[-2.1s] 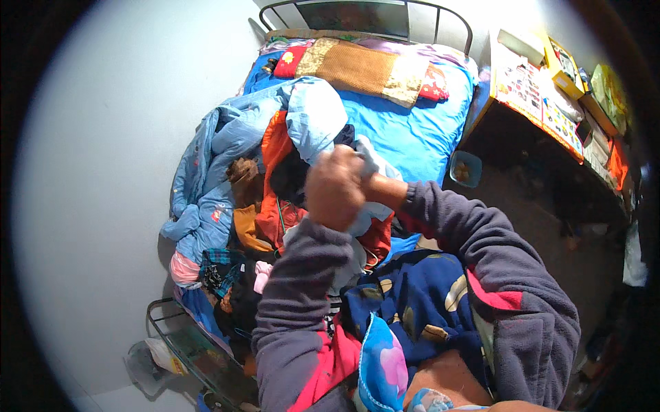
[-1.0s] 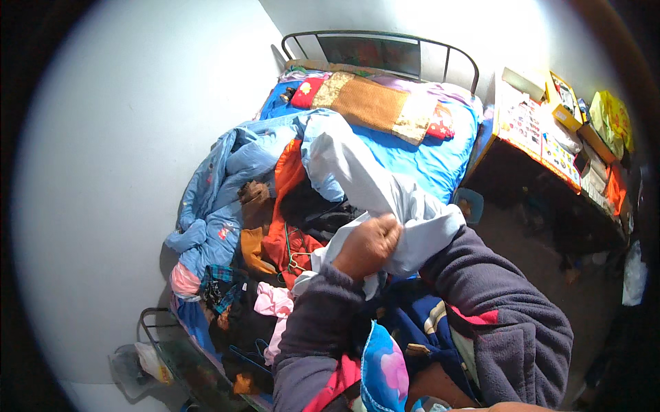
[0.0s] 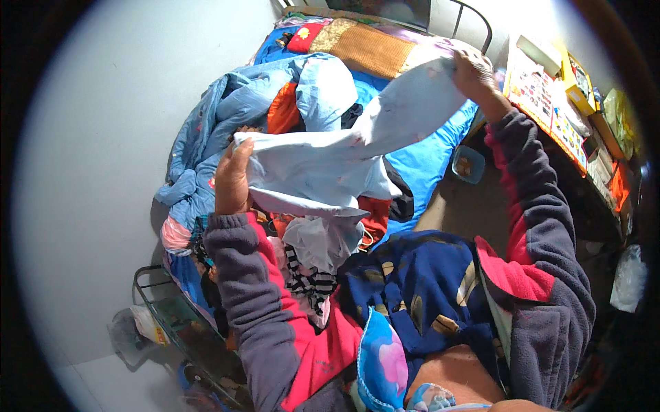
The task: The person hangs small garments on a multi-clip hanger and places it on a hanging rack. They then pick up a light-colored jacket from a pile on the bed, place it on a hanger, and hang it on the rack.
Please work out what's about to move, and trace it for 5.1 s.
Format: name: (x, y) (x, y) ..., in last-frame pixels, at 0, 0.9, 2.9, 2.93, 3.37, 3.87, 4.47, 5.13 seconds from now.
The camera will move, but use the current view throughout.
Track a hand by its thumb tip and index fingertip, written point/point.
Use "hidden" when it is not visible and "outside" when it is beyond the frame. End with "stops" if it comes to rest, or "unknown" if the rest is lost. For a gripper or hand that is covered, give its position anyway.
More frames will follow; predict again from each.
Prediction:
light blue button-up shirt: (340, 165) (304, 167) (361, 171) (363, 171) (352, 166) (354, 169) (360, 166) (324, 182)
left hand: (248, 142)/(258, 138) (338, 188)/(318, 175) (346, 167)/(340, 173) (352, 169)/(346, 176) (345, 174)/(337, 180) (357, 178)/(351, 186) (377, 197)/(362, 193) (232, 236)/(225, 226)
right hand: (458, 65)/(453, 50) (247, 133)/(244, 121) (279, 169)/(275, 169) (279, 170)/(275, 169) (283, 174)/(277, 173) (284, 175)/(278, 172) (286, 196)/(278, 192) (441, 120)/(432, 121)

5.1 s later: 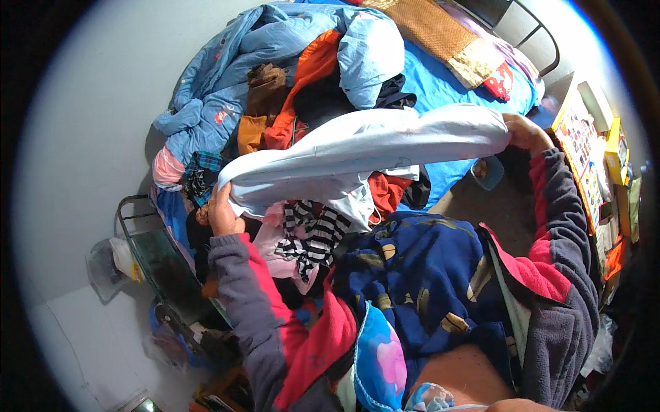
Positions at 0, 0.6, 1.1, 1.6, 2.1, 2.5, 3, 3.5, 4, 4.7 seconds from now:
light blue button-up shirt: (356, 154) (350, 201) (328, 229) (299, 179) (242, 207) (272, 242) (226, 254) (208, 249) (229, 236) (291, 245)
pale green wire hanger: (305, 171) (305, 171) (305, 171) (305, 171) (305, 171) (305, 171) (305, 171) (330, 176) (331, 163) (293, 147)
left hand: (234, 189)/(227, 176) (305, 245)/(313, 227) (262, 281)/(280, 254) (171, 235)/(164, 223) (106, 247)/(100, 245) (197, 254)/(193, 250) (223, 224)/(218, 220) (230, 221)/(224, 217) (218, 215)/(212, 210) (305, 241)/(318, 215)
right hand: (493, 130)/(482, 126) (355, 160)/(330, 158) (319, 221)/(295, 230) (349, 81)/(337, 71) (323, 176)/(288, 149) (291, 344)/(278, 352) (317, 184)/(312, 185) (355, 179)/(359, 179) (353, 154)/(348, 160) (337, 186)/(322, 181)

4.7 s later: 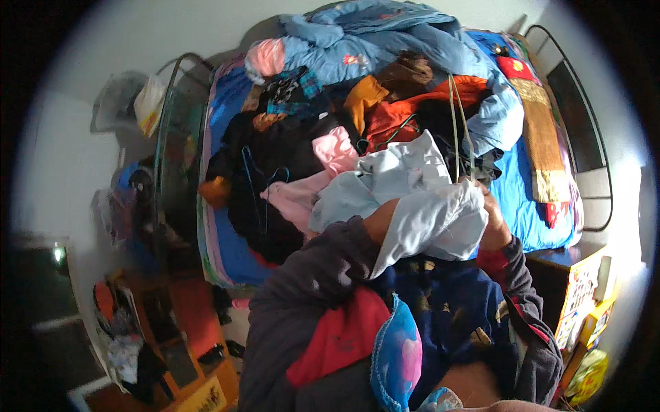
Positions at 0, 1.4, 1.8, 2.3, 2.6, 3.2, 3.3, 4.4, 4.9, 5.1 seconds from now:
light blue button-up shirt: (407, 206) (397, 185) (407, 181) (426, 180) (427, 178) (493, 135) (488, 135) (497, 161) (478, 159) (480, 165)
pale green wire hanger: (462, 139) (492, 153) (483, 217) (467, 205) (490, 207) (530, 159) (544, 154) (503, 112) (529, 113) (532, 108)
left hand: (430, 212)/(449, 201) (343, 156)/(353, 154) (364, 133)/(370, 126) (399, 139)/(399, 135) (400, 141)/(399, 137) (483, 155)/(488, 114) (476, 149)/(478, 114) (497, 159)/(498, 140) (482, 240)/(502, 223) (454, 168)/(451, 137)
right hand: (474, 192)/(457, 179) (504, 184)/(491, 194) (502, 252)/(499, 261) (480, 228)/(476, 233) (505, 215)/(507, 230) (549, 168)/(538, 183) (560, 165)/(547, 177) (484, 121)/(475, 115) (518, 129)/(502, 121) (522, 125)/(508, 115)

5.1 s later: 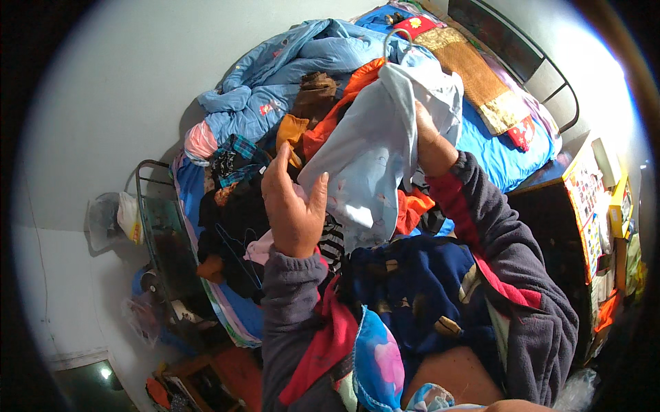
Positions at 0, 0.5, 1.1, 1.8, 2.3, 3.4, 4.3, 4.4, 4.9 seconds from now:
light blue button-up shirt: (371, 149) (369, 152) (355, 171) (355, 153) (345, 152) (351, 63) (363, 202) (361, 201) (354, 202)
pale green wire hanger: (394, 62) (361, 54) (371, 69) (280, 95) (309, 120) (106, 76) (274, 204) (272, 198) (272, 186)
left hand: (322, 174)/(300, 153) (300, 183)/(315, 184) (274, 167)/(284, 176) (290, 160)/(289, 157) (279, 181)/(279, 178) (142, 199)/(143, 165) (277, 235)/(278, 239) (274, 231)/(275, 234) (276, 222)/(271, 218)
right hand: (389, 85)/(372, 86) (367, 85)/(352, 87) (379, 98)/(364, 92) (347, 114)/(337, 110) (398, 93)/(385, 69) (483, 38)/(505, 22) (384, 239)/(379, 236) (378, 258)/(374, 251) (414, 233)/(415, 234)

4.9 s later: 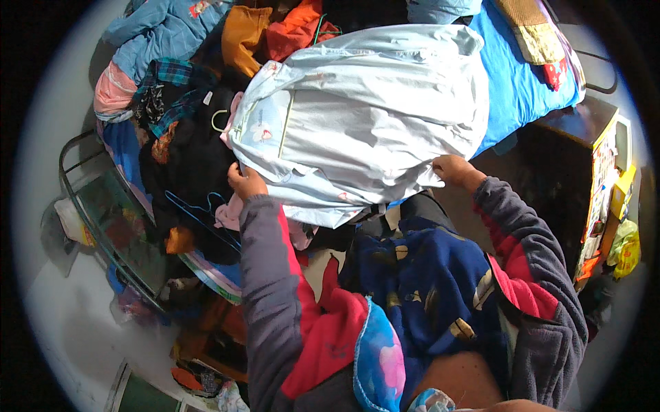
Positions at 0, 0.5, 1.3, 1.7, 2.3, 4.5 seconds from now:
left hand: (244, 167)/(235, 162) (307, 170)/(310, 163) (262, 143)/(269, 141) (262, 137)/(264, 132) (310, 141)/(305, 135) (315, 160)/(316, 157)
right hand: (436, 166)/(434, 165) (380, 51)/(377, 46) (356, 117)/(352, 113) (348, 143)/(349, 141) (352, 141)/(351, 137) (334, 168)/(333, 164)

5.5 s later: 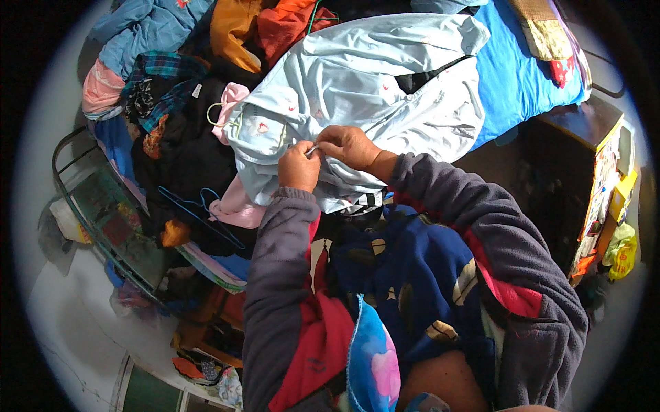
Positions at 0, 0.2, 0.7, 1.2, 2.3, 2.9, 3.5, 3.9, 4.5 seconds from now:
left hand: (315, 149)/(312, 146) (316, 149)/(312, 146) (319, 150)/(314, 144) (317, 150)/(315, 144) (316, 145)/(316, 146) (315, 143)/(315, 145) (330, 145)/(323, 140) (304, 152)/(297, 138) (332, 170)/(332, 160)
right hand: (322, 148)/(320, 143) (320, 149)/(319, 143) (329, 148)/(321, 144) (325, 150)/(323, 144) (322, 147)/(320, 144) (327, 152)/(322, 145) (331, 148)/(327, 148) (369, 128)/(365, 123) (396, 157)/(392, 149)

